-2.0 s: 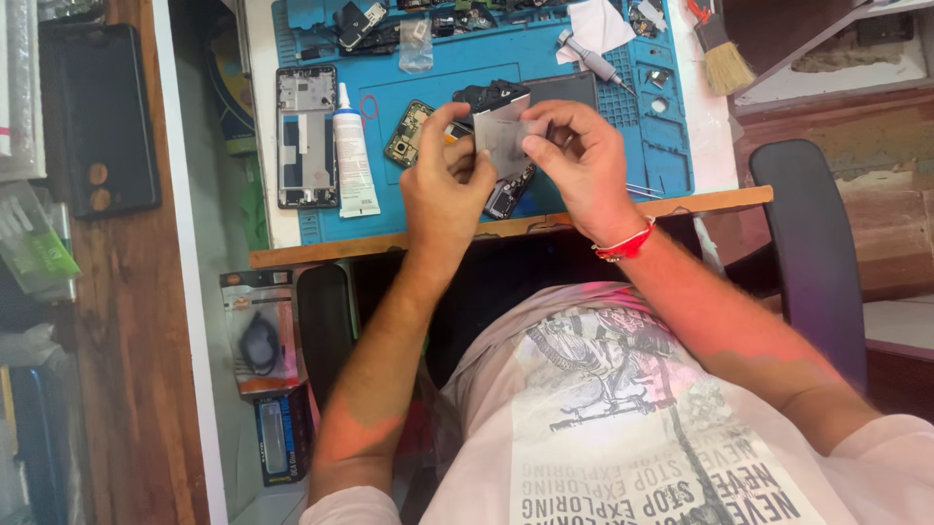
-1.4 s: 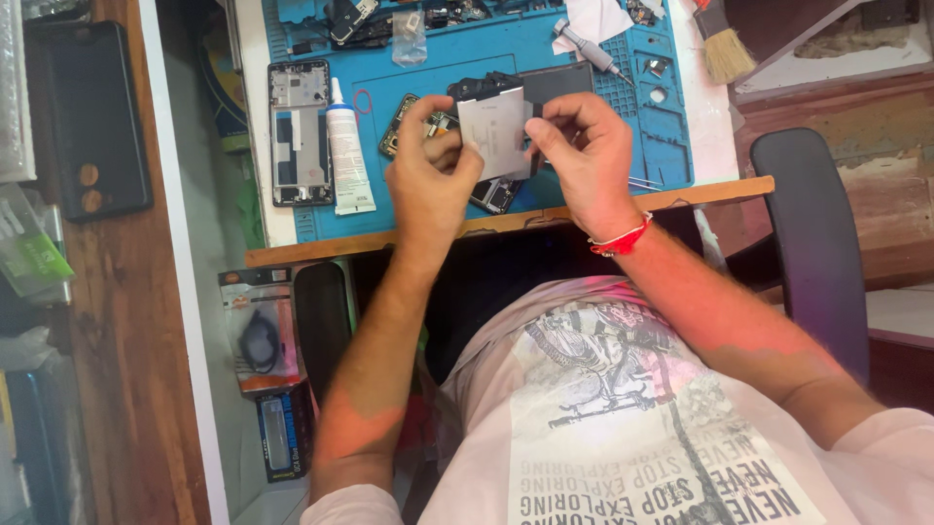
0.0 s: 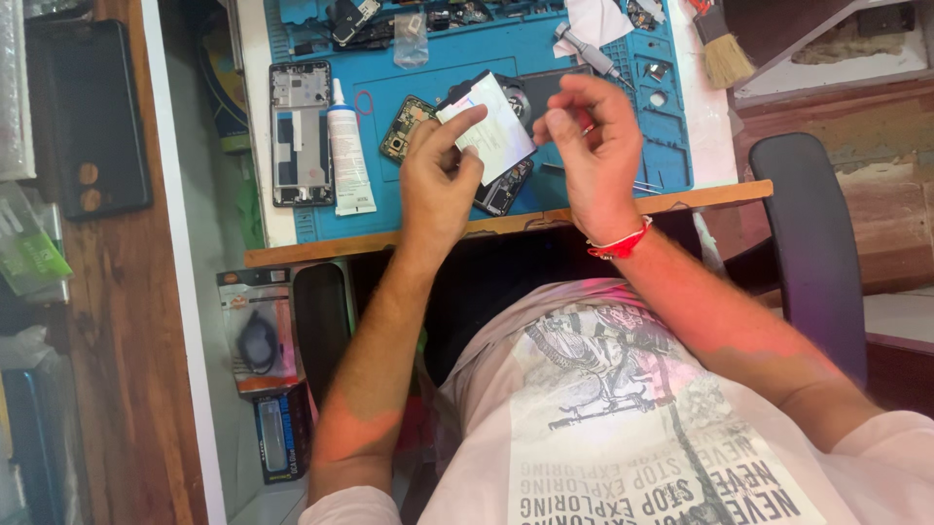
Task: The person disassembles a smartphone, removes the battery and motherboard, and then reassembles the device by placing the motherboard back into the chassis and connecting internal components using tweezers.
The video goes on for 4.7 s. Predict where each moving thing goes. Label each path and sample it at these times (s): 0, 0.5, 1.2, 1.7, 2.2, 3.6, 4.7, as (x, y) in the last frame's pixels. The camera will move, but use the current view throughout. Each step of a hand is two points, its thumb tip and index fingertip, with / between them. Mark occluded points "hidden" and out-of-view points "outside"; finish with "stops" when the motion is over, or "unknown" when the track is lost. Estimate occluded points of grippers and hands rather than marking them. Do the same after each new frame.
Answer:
silver vivo phone battery: (486, 127) (494, 129) (493, 145) (494, 147) (496, 151) (508, 155) (509, 141)
left hand: (473, 152)/(482, 107) (495, 151)/(437, 111) (481, 159)/(471, 140) (483, 164)/(470, 147) (485, 163)/(464, 154) (483, 164)/(477, 151) (494, 154)/(453, 103)
right hand: (553, 116)/(567, 86) (512, 150)/(529, 103) (510, 156)/(516, 136) (510, 161)/(529, 154) (509, 166)/(521, 157) (525, 178)/(518, 151) (523, 149)/(537, 93)

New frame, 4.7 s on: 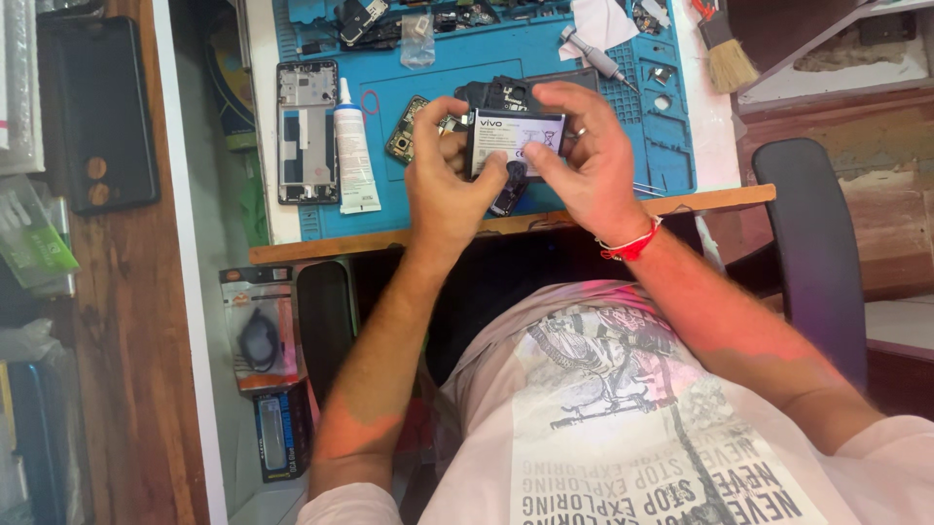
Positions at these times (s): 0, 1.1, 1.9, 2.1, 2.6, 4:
left hand: (500, 155)/(460, 104) (503, 151)/(469, 106) (509, 157)/(466, 97) (518, 162)/(472, 91) (499, 137)/(470, 96) (507, 153)/(488, 124)
right hand: (528, 151)/(544, 96) (529, 145)/(545, 88) (547, 123)/(545, 83) (573, 111)/(545, 86) (520, 157)/(531, 100) (520, 155)/(542, 100)

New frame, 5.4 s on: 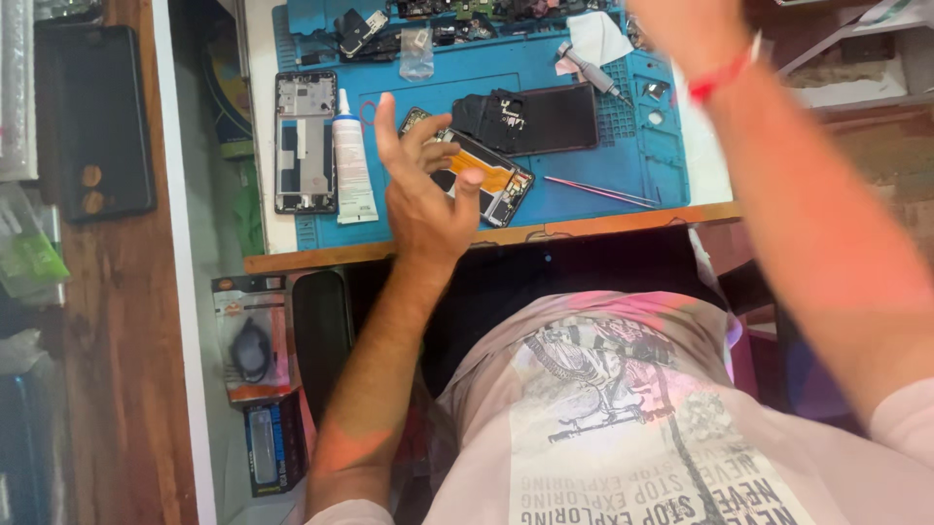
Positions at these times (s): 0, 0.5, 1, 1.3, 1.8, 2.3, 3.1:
open phone chassis with orange flex cable: (466, 168) (466, 168) (466, 168) (466, 168) (454, 161) (468, 160) (423, 142)
phone motherboard with cameras: (423, 134) (423, 134) (423, 134) (423, 134) (412, 138) (416, 144) (398, 87)
black motherboard cover plate: (490, 117) (490, 117) (490, 117) (461, 109) (465, 103) (478, 95) (478, 95)
left hand: (484, 172)/(380, 109) (447, 162)/(385, 123) (278, 123)/(243, 100) (271, 101)/(231, 96) (367, 105)/(356, 110) (370, 105)/(358, 100) (355, 119)/(439, 90)
right hand: (581, 47)/(609, 35) (595, 23)/(614, 10) (563, 36)/(576, 19) (478, 182)/(493, 140) (475, 210)/(454, 126) (478, 206)/(460, 131) (520, 106)/(523, 85)

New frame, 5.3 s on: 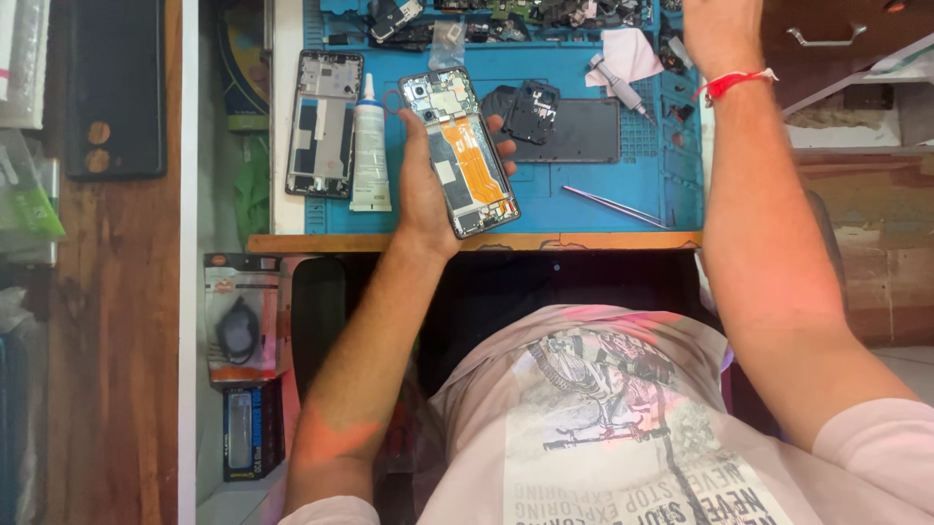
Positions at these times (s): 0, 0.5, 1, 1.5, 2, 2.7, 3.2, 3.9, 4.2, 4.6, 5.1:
open phone chassis with orange flex cable: (458, 152) (466, 153) (482, 158) (496, 167) (498, 169) (489, 188) (494, 188) (501, 191) stops
phone motherboard with cameras: (441, 98) (451, 97) (475, 98) (493, 105) (492, 107) (479, 129) (486, 129) (497, 137) stops
metal tweezers: (619, 207) (619, 207) (619, 207) (619, 207) (619, 207) (598, 199) (634, 148) (612, 146) (610, 149) (608, 148) (606, 157)
left hand: (396, 112)/(475, 101) (400, 114)/(487, 104) (416, 118)/(515, 117) (442, 125)/(522, 122) (441, 130)/(526, 134) (493, 142)/(512, 129) (502, 154)/(523, 146) (513, 161)/(526, 150) stops

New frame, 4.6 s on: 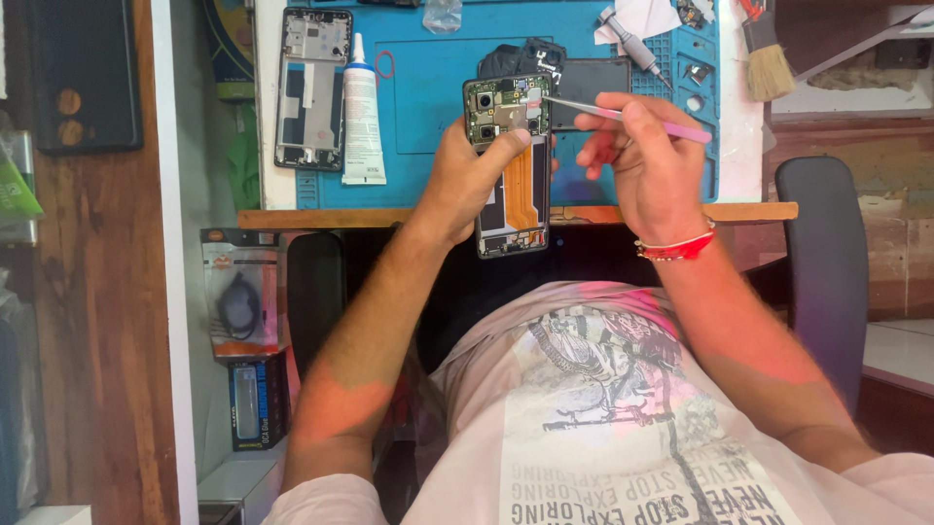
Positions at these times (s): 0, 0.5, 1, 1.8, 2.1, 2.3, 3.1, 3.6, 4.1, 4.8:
metal tweezers: (628, 118) (626, 128) (628, 124) (634, 119) (635, 135) (643, 131) (642, 148) (648, 137) (635, 145) (628, 141)
right hand: (637, 108)/(607, 102) (630, 117)/(602, 104) (623, 123)/(600, 104) (631, 117)/(602, 101) (618, 131)/(596, 113) (627, 126)/(607, 112) (621, 140)/(609, 145) (631, 129)/(611, 124) (614, 134)/(594, 124) (611, 132)/(587, 120)

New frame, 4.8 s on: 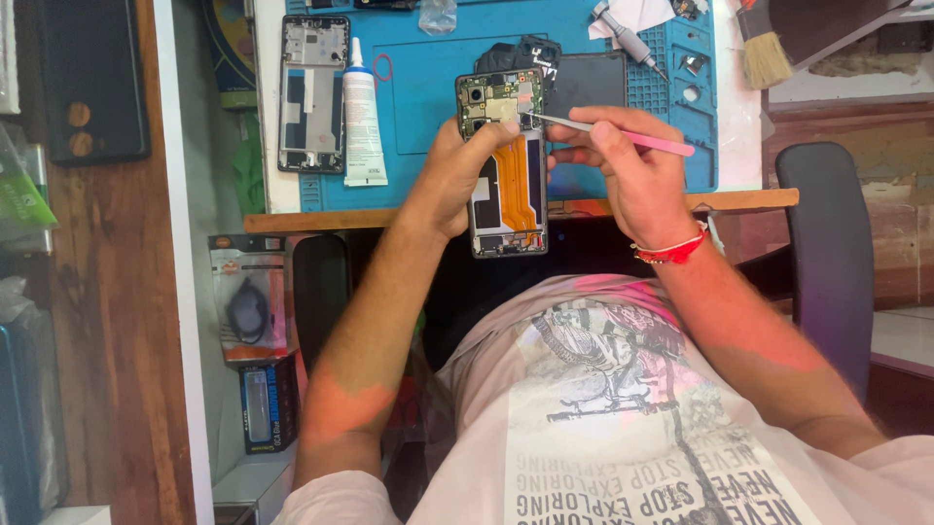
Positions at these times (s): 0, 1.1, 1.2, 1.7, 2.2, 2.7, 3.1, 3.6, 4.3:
phone motherboard with cameras: (499, 101) (499, 100) (502, 99) (501, 99) (510, 107) (513, 115) (517, 116) (531, 112) (571, 51)
metal tweezers: (610, 133) (624, 146) (622, 146) (621, 137) (623, 140) (580, 88) (590, 101) (626, 89) (631, 58)
left hand: (511, 125)/(532, 116) (512, 129)/(530, 119) (513, 131)/(529, 119) (512, 136)/(529, 108) (521, 140)/(510, 84) (520, 147)/(510, 93) (525, 152)/(516, 91) (527, 148)/(521, 94) (513, 146)/(519, 103)
right hand: (601, 126)/(578, 115) (604, 130)/(588, 123) (600, 133)/(586, 126) (609, 129)/(591, 123) (618, 128)/(596, 120) (532, 148)/(534, 77) (543, 143)/(535, 89) (561, 109)/(574, 84) (598, 55)/(610, 32)

